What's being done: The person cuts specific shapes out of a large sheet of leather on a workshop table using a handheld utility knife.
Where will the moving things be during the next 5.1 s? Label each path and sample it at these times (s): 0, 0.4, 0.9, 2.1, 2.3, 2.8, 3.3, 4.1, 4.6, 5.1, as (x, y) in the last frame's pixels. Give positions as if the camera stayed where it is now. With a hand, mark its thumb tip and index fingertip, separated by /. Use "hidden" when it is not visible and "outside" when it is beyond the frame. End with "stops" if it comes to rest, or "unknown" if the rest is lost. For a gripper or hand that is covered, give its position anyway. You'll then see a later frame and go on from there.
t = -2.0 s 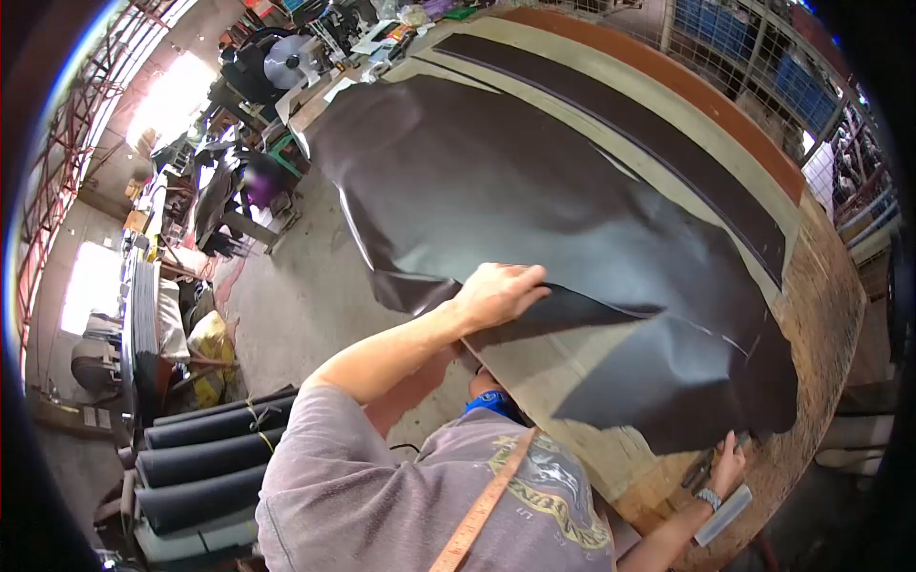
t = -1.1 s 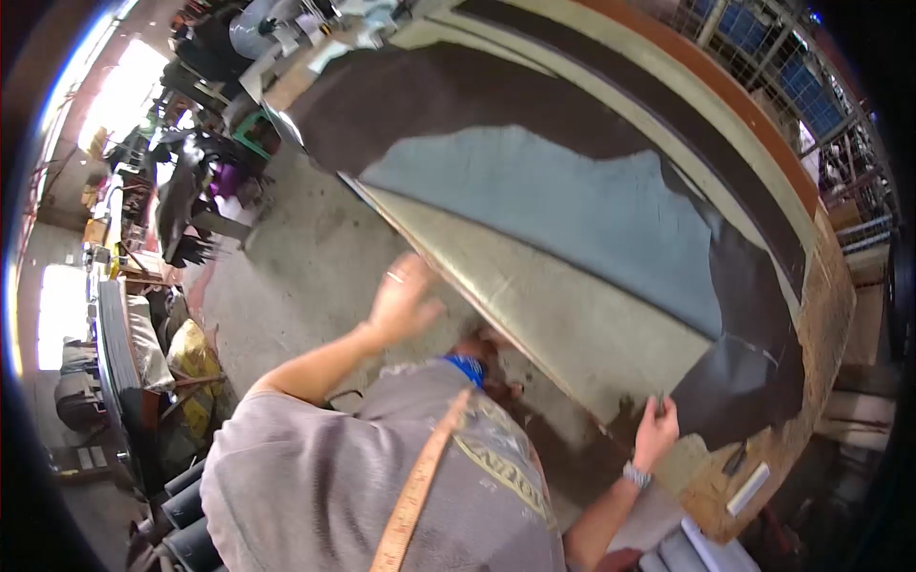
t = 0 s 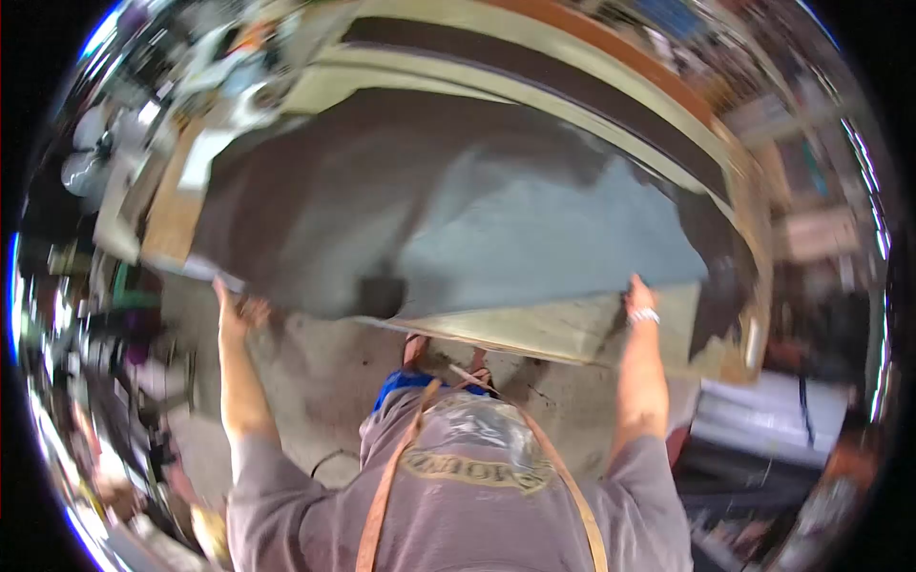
large dark brown leather hide: (465, 207) (545, 237) (559, 217) (558, 243) (512, 215) (512, 215) (539, 227) (557, 219) (566, 213) (577, 208)
teal utility knife: (631, 301) (628, 306) (624, 312) (623, 299) (677, 318) (684, 334) (692, 305) (680, 255) (679, 250) (670, 252)
left hand: (216, 279)/(248, 296) (195, 277)/(202, 278) (529, 121)/(521, 111) (256, 213)/(237, 210) (430, 205)/(392, 179) (666, 281)/(682, 268) (664, 257)/(686, 244) (665, 242)/(674, 238) stops
right hand: (633, 270)/(634, 279) (629, 282)/(635, 290) (631, 295)/(629, 299) (617, 298)/(622, 308) (671, 315)/(683, 318) (680, 331)/(688, 331) (700, 298)/(689, 297) (682, 252)/(683, 251) (685, 246)/(686, 246) (669, 247)/(682, 245)

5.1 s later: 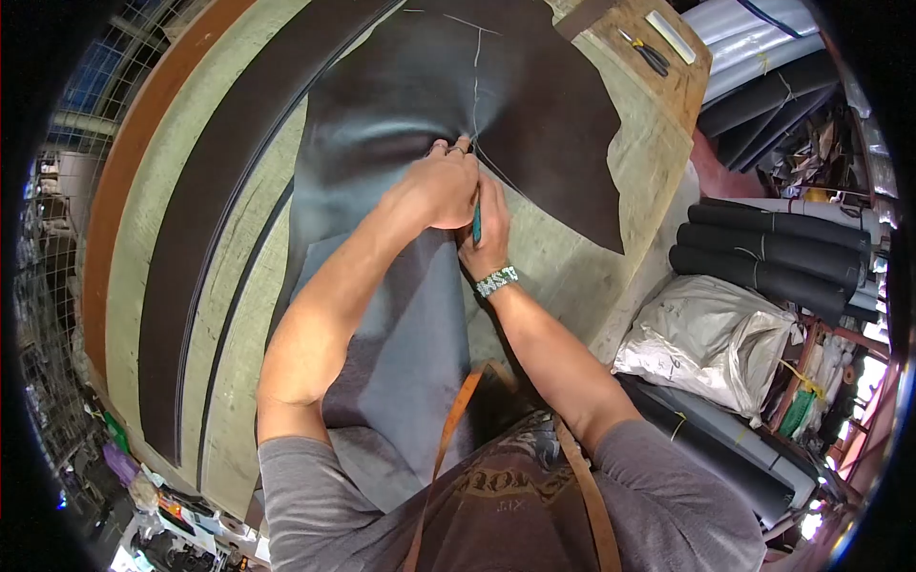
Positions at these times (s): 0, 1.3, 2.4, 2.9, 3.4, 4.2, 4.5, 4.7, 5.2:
large dark brown leather hide: (365, 214) (354, 203) (346, 210) (344, 196) (365, 221) (388, 151) (421, 125) (420, 117) (417, 117)
teal utility knife: (477, 207) (479, 194) (476, 120) (485, 59) (603, 21) outside (521, 10) (526, 23) (521, 26)
left hand: (456, 193)/(462, 162) (449, 192)/(456, 167) (437, 189)/(447, 156) (430, 186)/(439, 148) (474, 167)/(456, 103) (465, 88)/(444, 60) (471, 39)/(461, 32) (475, 32)/(468, 32) (476, 33)/(471, 30)
right hand: (467, 200)/(475, 169) (474, 185)/(478, 164) (471, 113)/(476, 101) (481, 48)/(483, 44) (608, 10)/(588, 14) outside (521, 3)/(505, 10) (526, 18)/(512, 23) (518, 22)/(505, 21)

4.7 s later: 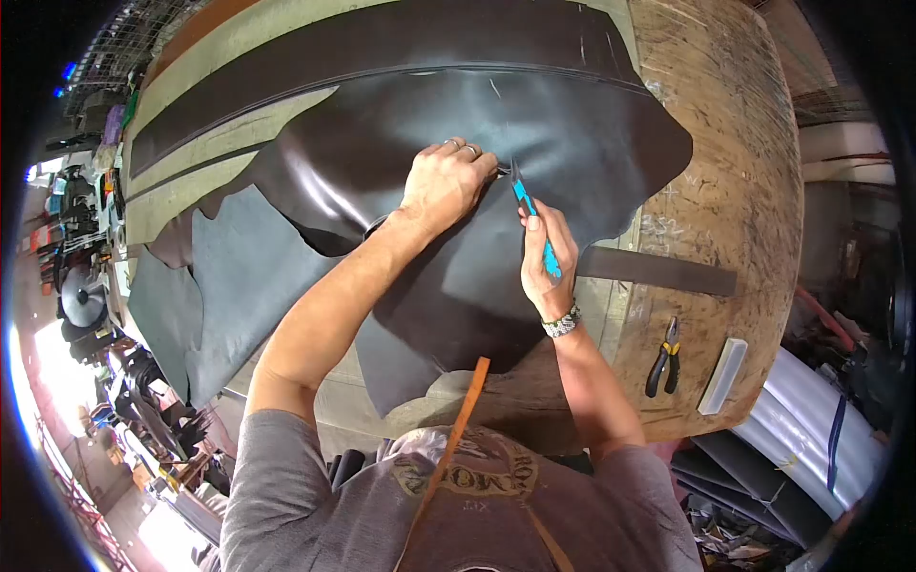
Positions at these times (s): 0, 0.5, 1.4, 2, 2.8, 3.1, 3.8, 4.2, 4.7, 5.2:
large dark brown leather hide: (322, 207) (320, 205) (318, 205) (292, 214) (236, 238) (299, 207) stops
smaller dark brown leather piece: hidden hidden hidden hidden (562, 161) (562, 161) (479, 262) (340, 426) (182, 487) (160, 495)
teal utility knife: (534, 220) (526, 218) (515, 169) (495, 135) (419, 30) (735, 173) hidden hidden hidden hidden
left hand: (491, 174)/(484, 167) (490, 176)/(489, 169) (474, 161)/(485, 149) (454, 163)/(459, 150) (429, 239)/(435, 240) (370, 371)/(332, 342) (391, 386)/(382, 374) (322, 487)/(311, 463) (224, 502)/(220, 500) (227, 525)/(226, 526)
right hand: (537, 216)/(530, 205) (524, 211)/(522, 196) (509, 159)/(510, 143) (490, 119)/(489, 93) (420, 31)/(421, 29) (749, 168)/(718, 140) (669, 81)/(637, 67) unknown

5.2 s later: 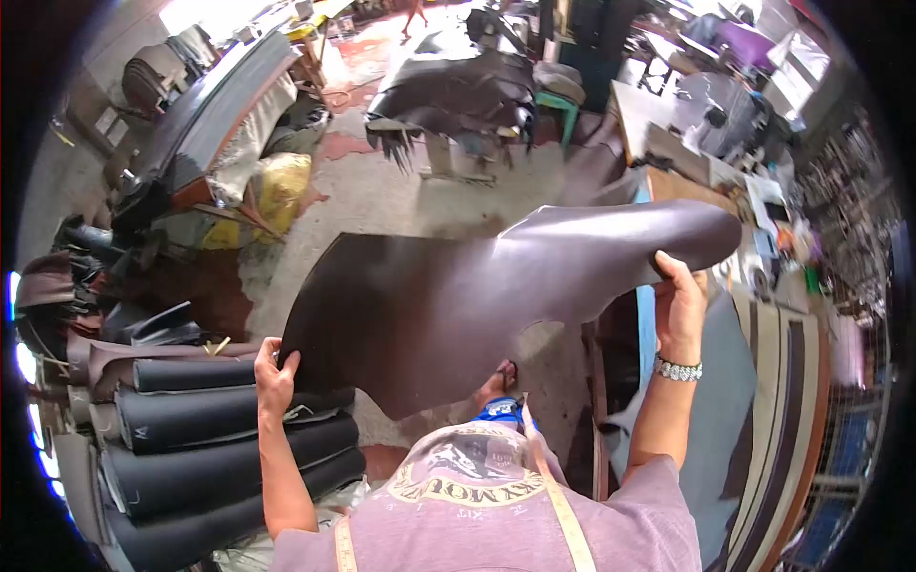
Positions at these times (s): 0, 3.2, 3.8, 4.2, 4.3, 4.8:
large dark brown leather hide: (720, 393) (720, 393) (680, 511) (688, 533) (684, 532) (668, 537)
left hand: (298, 354)/(291, 346) (683, 539)/(692, 536) (708, 524)/(724, 501) outside (680, 551)/(706, 533) (692, 487)/(708, 471)

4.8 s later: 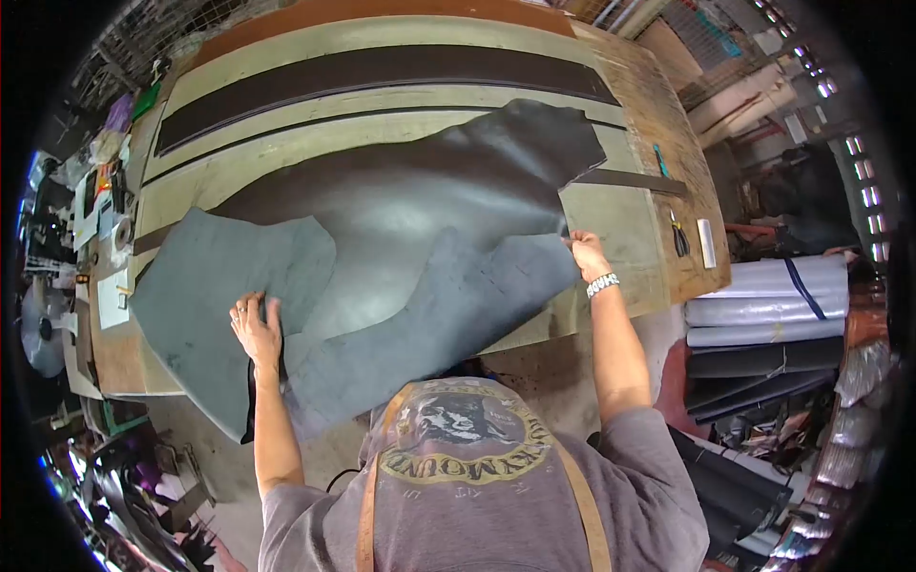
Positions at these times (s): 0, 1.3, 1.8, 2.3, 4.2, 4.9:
large dark brown leather hide: (394, 250) (300, 278) (331, 284) (381, 273) (666, 481) (583, 450)
left hand: (282, 306)/(259, 290) (128, 388)/(144, 396) (165, 415)/(143, 414) (302, 346)/(282, 326) unknown
right hand: (561, 240)/(566, 243) (614, 285)/(607, 290) (608, 307)/(600, 306) (578, 317)/(617, 311) (522, 434)/(551, 389) (733, 376)/(743, 363)

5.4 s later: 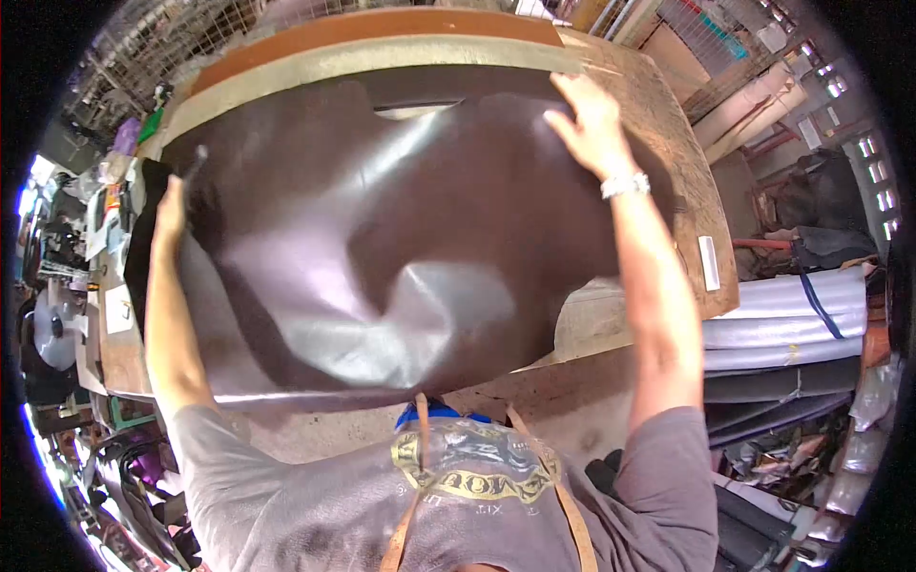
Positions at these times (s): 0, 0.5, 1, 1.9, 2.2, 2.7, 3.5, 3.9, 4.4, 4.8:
large dark brown leather hide: (394, 243) (415, 240) (430, 246) (430, 246) (430, 246) (430, 246) (403, 254) (359, 259) (373, 274) (373, 274)
long brown strip template: (615, 242) (615, 242) (666, 190) (656, 194) (658, 194) (668, 177) (504, 106) (428, 56) (345, 170) (462, 182)
left hand: (176, 184)/(185, 190) (263, 256)/(243, 241) (560, 318)/(540, 277) (597, 282)/(584, 258) (594, 278)/(583, 265) (612, 265)/(599, 239) (631, 282)/(620, 282) (259, 270)/(226, 273) (183, 237)/(159, 246) (161, 263)/(170, 241)
right hand: (551, 119)/(557, 86) (583, 275)/(597, 256) (663, 192)/(667, 189) (649, 210)/(649, 190) (651, 205)/(649, 186) (658, 195)/(657, 180) (679, 87)/(673, 74) (762, 6)/outside unknown

